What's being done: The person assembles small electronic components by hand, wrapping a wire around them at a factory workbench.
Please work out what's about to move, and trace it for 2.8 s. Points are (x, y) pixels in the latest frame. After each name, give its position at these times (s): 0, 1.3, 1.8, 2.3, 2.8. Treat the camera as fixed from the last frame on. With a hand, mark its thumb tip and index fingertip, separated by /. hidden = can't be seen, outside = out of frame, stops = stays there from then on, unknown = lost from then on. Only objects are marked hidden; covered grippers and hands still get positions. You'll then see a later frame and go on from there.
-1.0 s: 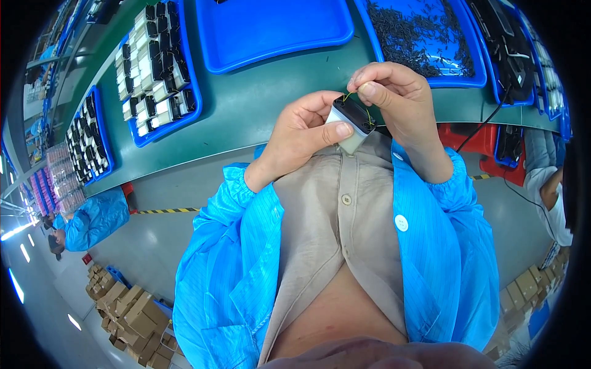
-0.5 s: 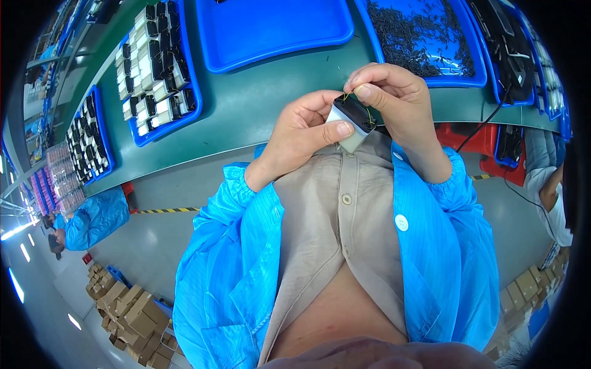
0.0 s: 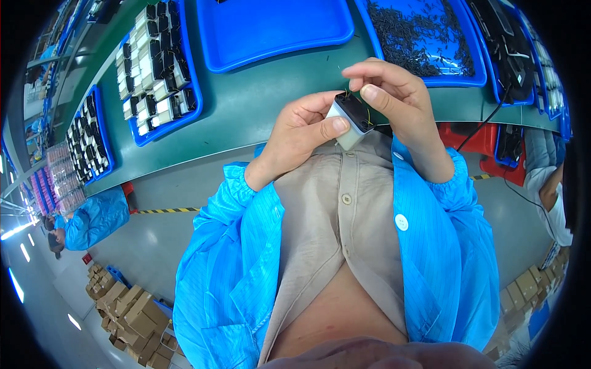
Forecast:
white box capacitor with black top and wire leads: (350, 121) (320, 115) (125, 89) hidden hidden
left hand: (345, 124)/(356, 98) (322, 125)/(321, 88) (125, 89)/(119, 84) (124, 64)/(125, 60) outside
right hand: (363, 91)/(352, 84) (380, 70)/(379, 61) (404, 45)/(404, 44) (406, 52)/(409, 46) (407, 46)/(408, 43)

